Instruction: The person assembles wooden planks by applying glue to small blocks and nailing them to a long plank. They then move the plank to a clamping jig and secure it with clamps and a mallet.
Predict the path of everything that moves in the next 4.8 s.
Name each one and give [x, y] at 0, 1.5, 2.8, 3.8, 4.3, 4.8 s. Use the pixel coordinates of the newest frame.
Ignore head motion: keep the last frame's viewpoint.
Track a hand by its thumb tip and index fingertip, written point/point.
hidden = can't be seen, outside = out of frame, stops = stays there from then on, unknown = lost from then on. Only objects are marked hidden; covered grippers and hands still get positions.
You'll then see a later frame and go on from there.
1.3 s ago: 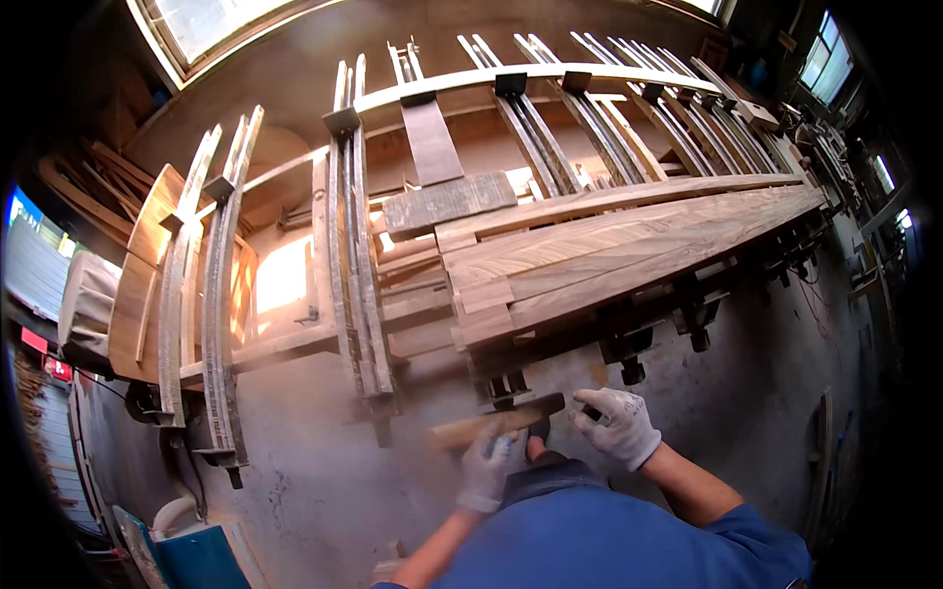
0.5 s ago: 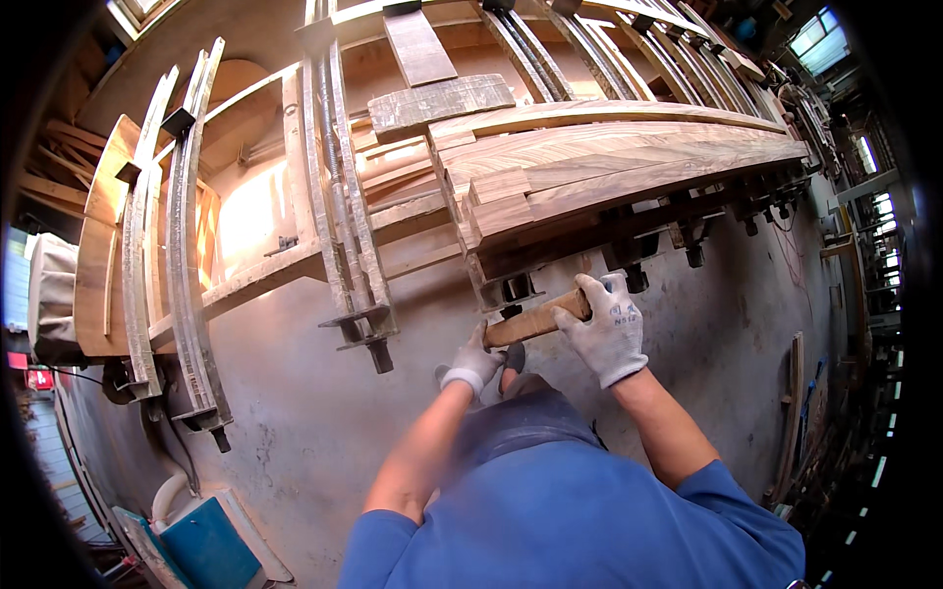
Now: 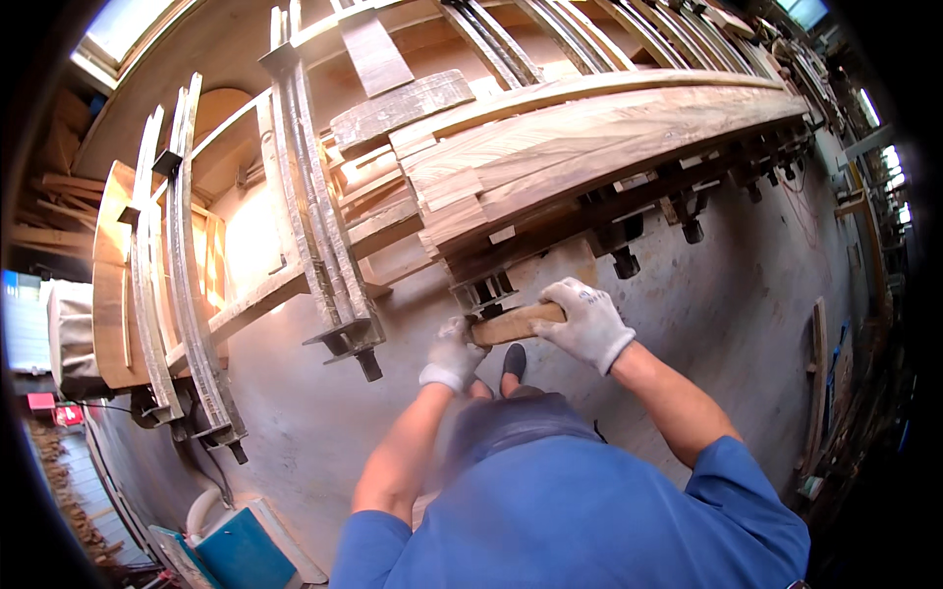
wooden clamp wrench handle: [516, 322] [512, 419] [512, 318] stops
grey glue-stained wooden block: [402, 109] [402, 109] [402, 109] [402, 109] [402, 109] [387, 95]
left hand: [489, 347]/[473, 321] [389, 405]/[392, 388] [364, 347]/[379, 317] [356, 304]/[371, 268] [382, 166]/[372, 107] [350, 154]/[344, 94]
right hand: [534, 326]/[545, 302] [519, 440]/[531, 433] [476, 356]/[529, 368] [464, 351]/[500, 358] [427, 409]/[452, 417] [417, 404]/[424, 408]

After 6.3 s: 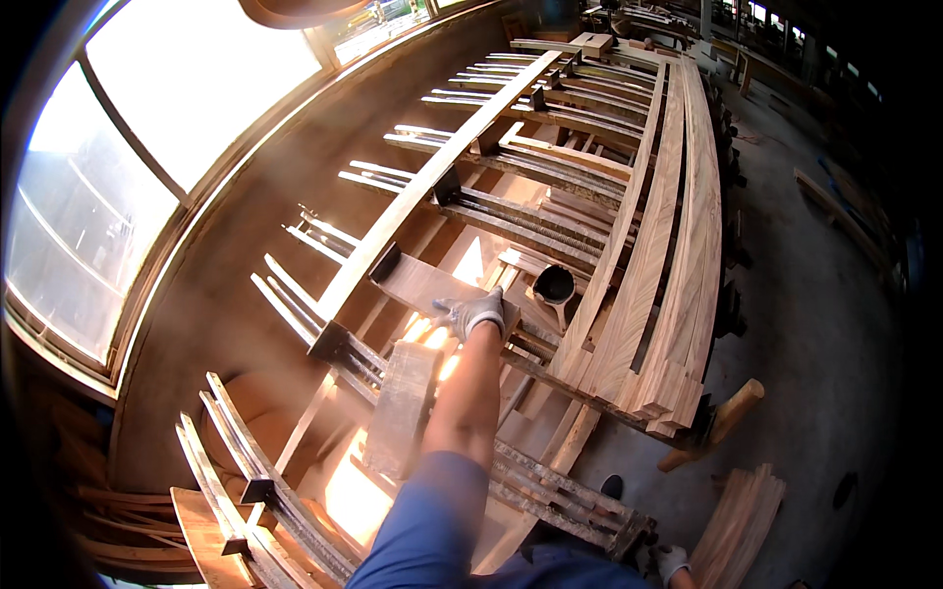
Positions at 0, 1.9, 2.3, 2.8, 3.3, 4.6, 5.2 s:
smooth brown wooden block: [442, 294] [401, 401] [401, 401] [401, 401] [401, 401] [401, 401] hidden
left hand: [499, 294]/[433, 305] [635, 478]/[637, 449] [761, 446]/[774, 416] [816, 384]/[817, 363] [820, 303]/[817, 287] [707, 182]/[686, 156] [692, 173]/[665, 163]
right hand: [651, 551]/[652, 551] [704, 544]/[704, 544] [729, 552]/[727, 554] [745, 522]/[742, 526] [785, 443]/[782, 451] [725, 149]/[717, 133] [693, 144]/[680, 136]

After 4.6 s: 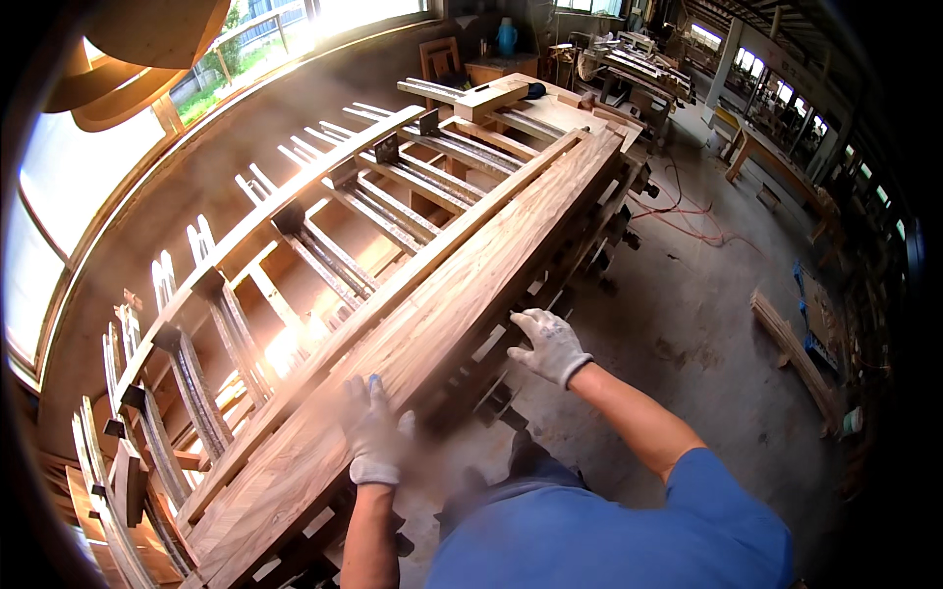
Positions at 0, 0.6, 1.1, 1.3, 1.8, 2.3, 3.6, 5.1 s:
long wide wooden plank: [386, 299] [386, 299] [386, 299] [386, 299] [386, 299] [430, 225] [437, 239] [325, 355]
long grained wooden plank: [415, 318] [415, 318] [415, 318] [489, 233] [488, 241] [348, 378] stops
left hand: [410, 421]/[374, 380] [391, 399]/[355, 372] [378, 417]/[378, 402] [379, 416]/[383, 401] [360, 399]/[369, 392] [323, 374]/[300, 336] [342, 361]/[330, 355] [349, 327]/[330, 341]
right hand: [513, 354]/[516, 319] [480, 316]/[464, 297] [459, 316]/[466, 290] [467, 306]/[465, 294] [472, 300]/[467, 280] [404, 270]/[402, 253] [404, 278]/[418, 262] [429, 260]/[435, 244]

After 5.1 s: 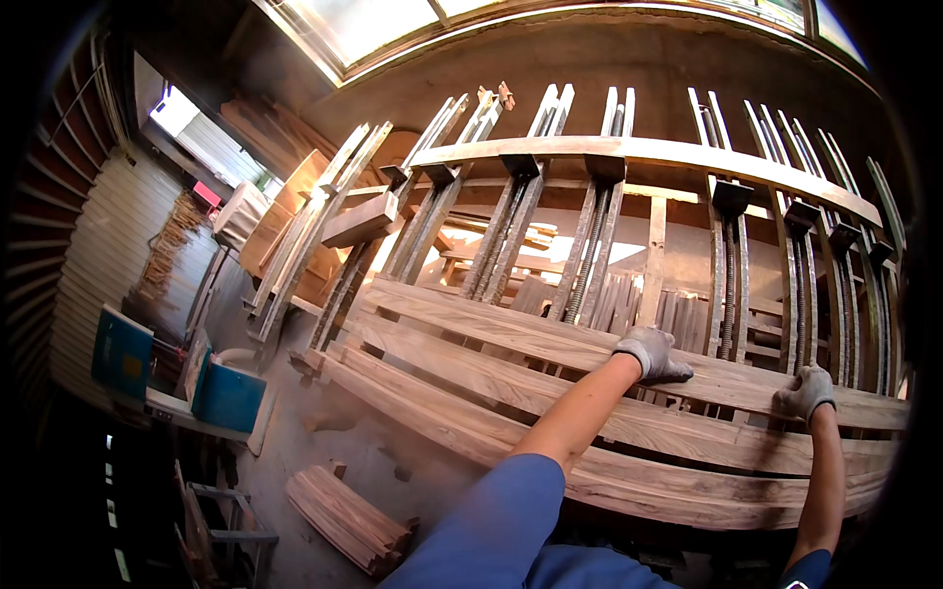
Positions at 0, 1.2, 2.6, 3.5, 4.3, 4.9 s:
long narrow wooden strip: hidden [630, 452] [659, 309] [780, 348] [778, 346] [640, 324]
left hand: [689, 373]/[663, 350] [640, 475]/[666, 438] [670, 312]/[683, 293] [648, 340]/[655, 315] [659, 349]/[662, 317] [668, 344]/[652, 316]
right hand: [783, 396]/[799, 390] [794, 491]/[803, 472] [789, 354]/[796, 332] [767, 354]/[771, 340] [767, 355]/[772, 347] [770, 366]/[788, 340]

